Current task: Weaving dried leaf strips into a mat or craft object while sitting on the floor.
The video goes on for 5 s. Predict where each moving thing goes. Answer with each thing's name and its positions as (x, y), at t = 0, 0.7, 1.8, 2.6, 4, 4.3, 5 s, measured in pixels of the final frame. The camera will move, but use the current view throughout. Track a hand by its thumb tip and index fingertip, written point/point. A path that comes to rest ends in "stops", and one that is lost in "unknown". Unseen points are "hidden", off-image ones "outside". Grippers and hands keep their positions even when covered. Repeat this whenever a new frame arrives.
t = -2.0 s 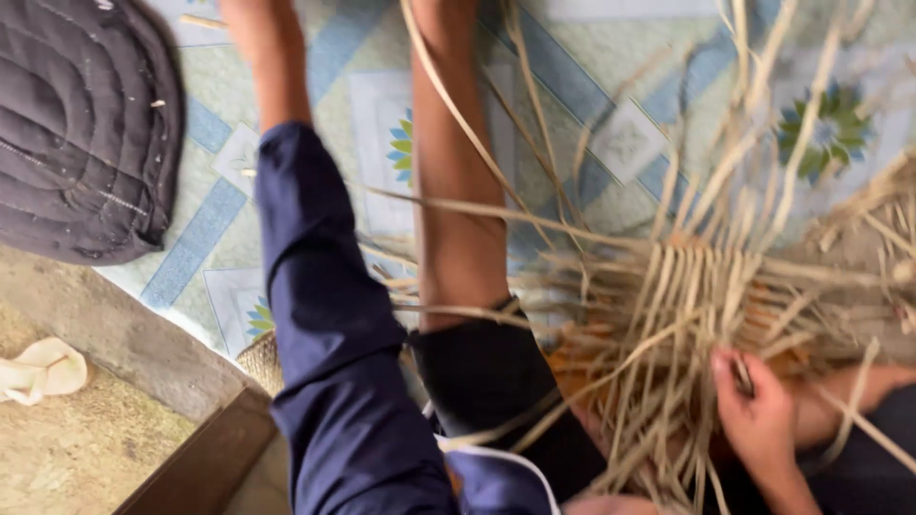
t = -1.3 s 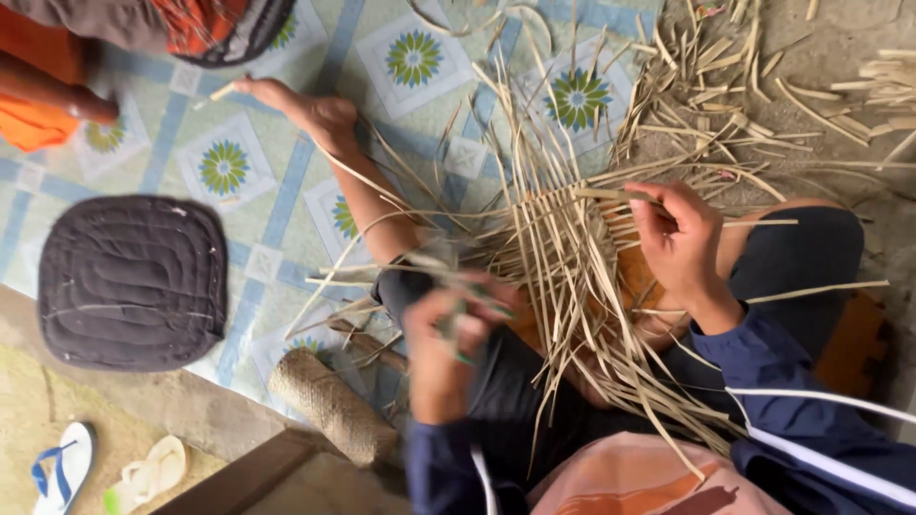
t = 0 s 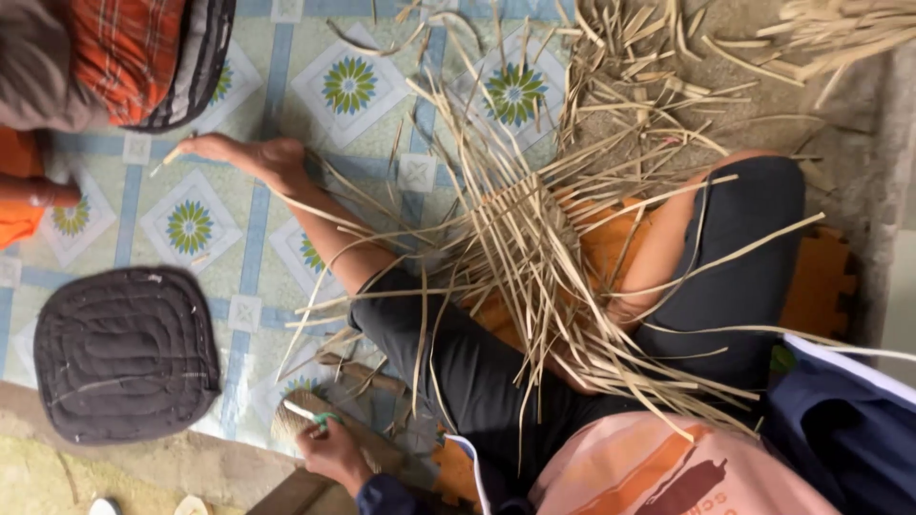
green-handled scissors: (312, 421) hidden (339, 384) stops
long dried leaf strip: (780, 332) (870, 102) (573, 291) (384, 342) (526, 205) (534, 224) (517, 230)
left hand: (301, 405)/(283, 410) (326, 327)/(314, 321) (371, 220)/(387, 202) (108, 324)/(111, 315) (513, 262)/(531, 263) (519, 269)/(537, 268) (513, 253)/(524, 242)
right hand: (326, 415)/(326, 426) outside/(915, 33) (556, 340)/(557, 342) (643, 352)/(662, 348) (543, 193)/(550, 185) (547, 186)/(555, 182) (523, 222)/(520, 220)

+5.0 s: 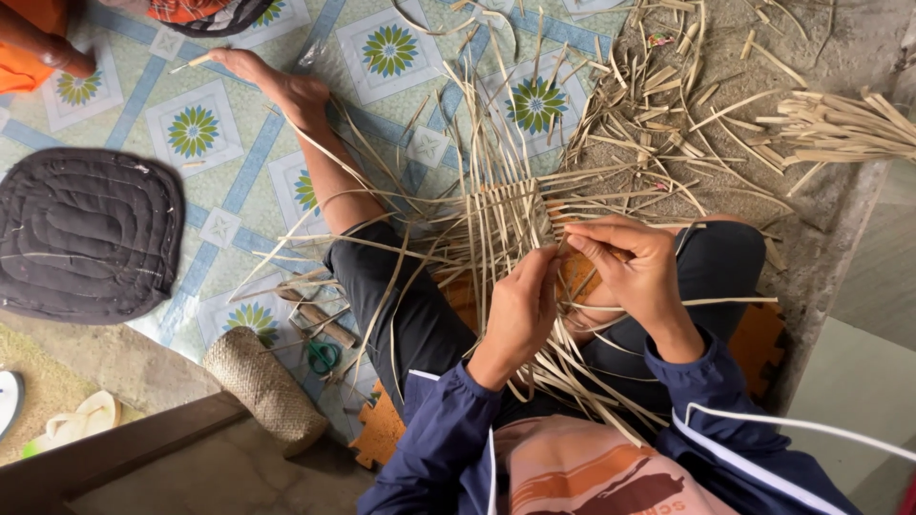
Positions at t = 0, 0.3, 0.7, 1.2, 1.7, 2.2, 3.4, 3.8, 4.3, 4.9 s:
long dried leaf strip: (564, 243) (566, 245) (597, 240) (596, 229) (606, 230) (553, 251) (511, 198) (505, 188) stops
left hand: (556, 261)/(568, 255) (558, 262)/(566, 255) (552, 289)/(544, 275) (435, 275)/(451, 279) (486, 269)/(481, 261) (535, 264)/(529, 249) (443, 181)/(447, 174) (491, 193)/(492, 190) (493, 196)/(498, 195) (490, 190)/(494, 182)
right hand: (569, 239)/(568, 236) (574, 242)/(572, 239) (653, 204)/(654, 197) (878, 136)/(869, 137) (884, 163)/(868, 163) (563, 242)/(567, 228) (564, 213)/(570, 201) (519, 204)/(512, 194) (510, 198)/(506, 188) (519, 186)/(513, 180)

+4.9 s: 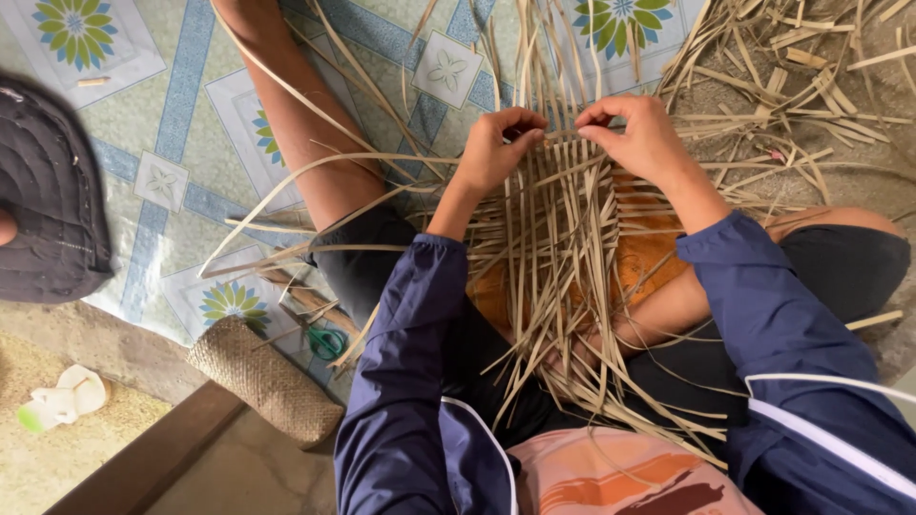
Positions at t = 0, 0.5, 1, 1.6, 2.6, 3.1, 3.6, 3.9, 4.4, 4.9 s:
partly woven leaf mat: (563, 193) (558, 195) (558, 201) (561, 202) (562, 223) (557, 222) (562, 218) (574, 206) (567, 213) (564, 199)
left hand: (540, 138)/(547, 126) (534, 146)/(540, 145) (539, 154)/(536, 154) (541, 154)/(540, 160) (550, 165)/(553, 164) (550, 159)/(551, 155) (552, 172)/(554, 166) (549, 187)/(556, 164) (564, 176)/(565, 172) (559, 146)/(555, 144)
right hand: (583, 132)/(576, 122) (575, 141)/(563, 141) (561, 140)/(561, 135) (552, 145)/(551, 136) (566, 181)/(562, 152) (560, 164)/(558, 156) (557, 149)/(555, 140) (557, 76)/(576, 102) (552, 129)/(555, 117) (564, 144)/(565, 136)

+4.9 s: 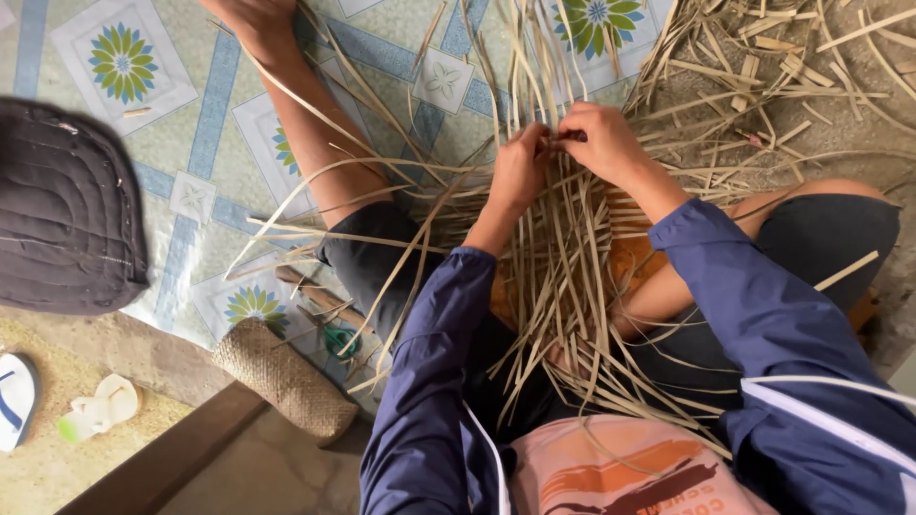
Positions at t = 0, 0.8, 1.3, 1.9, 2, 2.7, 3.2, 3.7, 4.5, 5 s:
partly woven leaf mat: (561, 197) (559, 206) (564, 209) (561, 200) (564, 201) (564, 206) (564, 210) (564, 219) stops
left hand: (551, 147)/(548, 146) (554, 145)/(549, 138) (554, 165)/(554, 165) (549, 189)/(560, 164) (549, 189)/(562, 165) (556, 175)/(564, 168) (558, 163)/(560, 159) (560, 156)/(558, 157) (562, 180)/(562, 174) (564, 183)/(570, 179)
right hand: (557, 146)/(557, 138) (562, 156)/(564, 150) (554, 145)/(558, 139) (567, 136)/(553, 125) (565, 154)/(555, 143) (569, 155)/(565, 145) (558, 147)/(561, 138) (571, 167)/(570, 150) (565, 145)/(569, 145) (567, 153)/(570, 143)

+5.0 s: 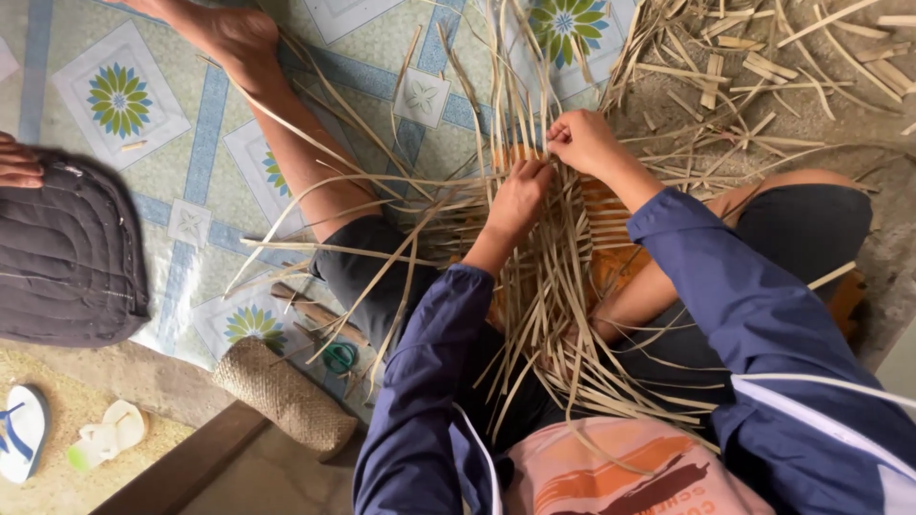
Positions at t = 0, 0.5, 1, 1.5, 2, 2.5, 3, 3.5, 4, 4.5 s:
left hand: (545, 177)/(551, 173) (551, 162)/(549, 152) (543, 155)/(543, 152) (551, 182)/(555, 162) (556, 181)/(558, 168) (550, 156)/(559, 147) (558, 151)/(557, 146) (553, 141)/(553, 141) (553, 137)/(550, 134) (557, 173)/(554, 175)
right hand: (548, 148)/(549, 138) (553, 152)/(550, 146) (556, 175)/(553, 150) (549, 142)/(555, 136) (552, 142)/(555, 132) (546, 141)/(549, 133) (560, 150)/(555, 144) (556, 173)/(563, 147) (565, 161)/(563, 138) (551, 116)/(552, 112)

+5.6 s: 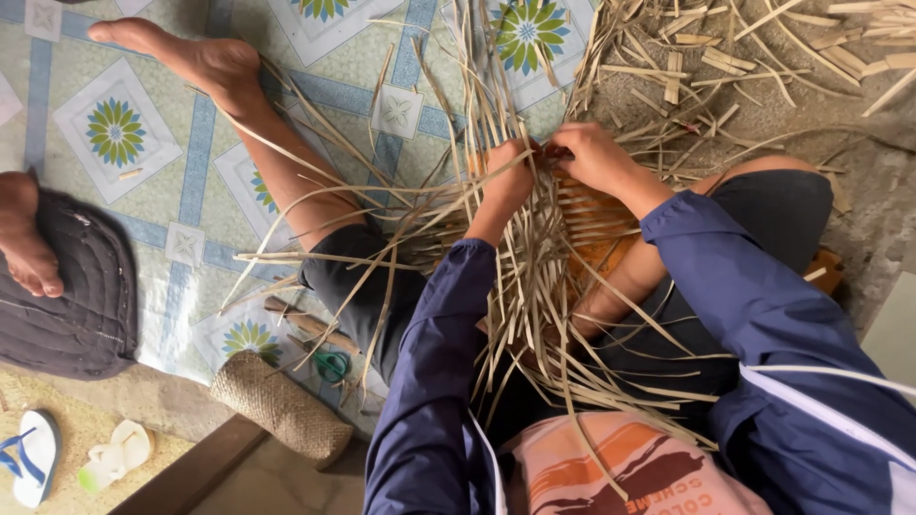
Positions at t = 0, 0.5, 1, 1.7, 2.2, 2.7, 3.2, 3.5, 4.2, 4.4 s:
left hand: (537, 155)/(542, 157) (535, 156)/(535, 157) (537, 168)/(539, 166) (539, 210)/(545, 189) (481, 184)/(468, 158) (479, 185)/(473, 179) (475, 184)/(481, 177) (472, 186)/(479, 177) (484, 181)/(476, 164) (484, 180)/(474, 163)
right hand: (556, 163)/(548, 149) (545, 167)/(542, 159) (545, 154)/(547, 151) (536, 123)/(540, 122) (497, 174)/(492, 165) (496, 177)/(497, 171) (486, 179)/(486, 169) (480, 175)/(480, 168) (483, 189)/(480, 188) (488, 190)/(478, 178)

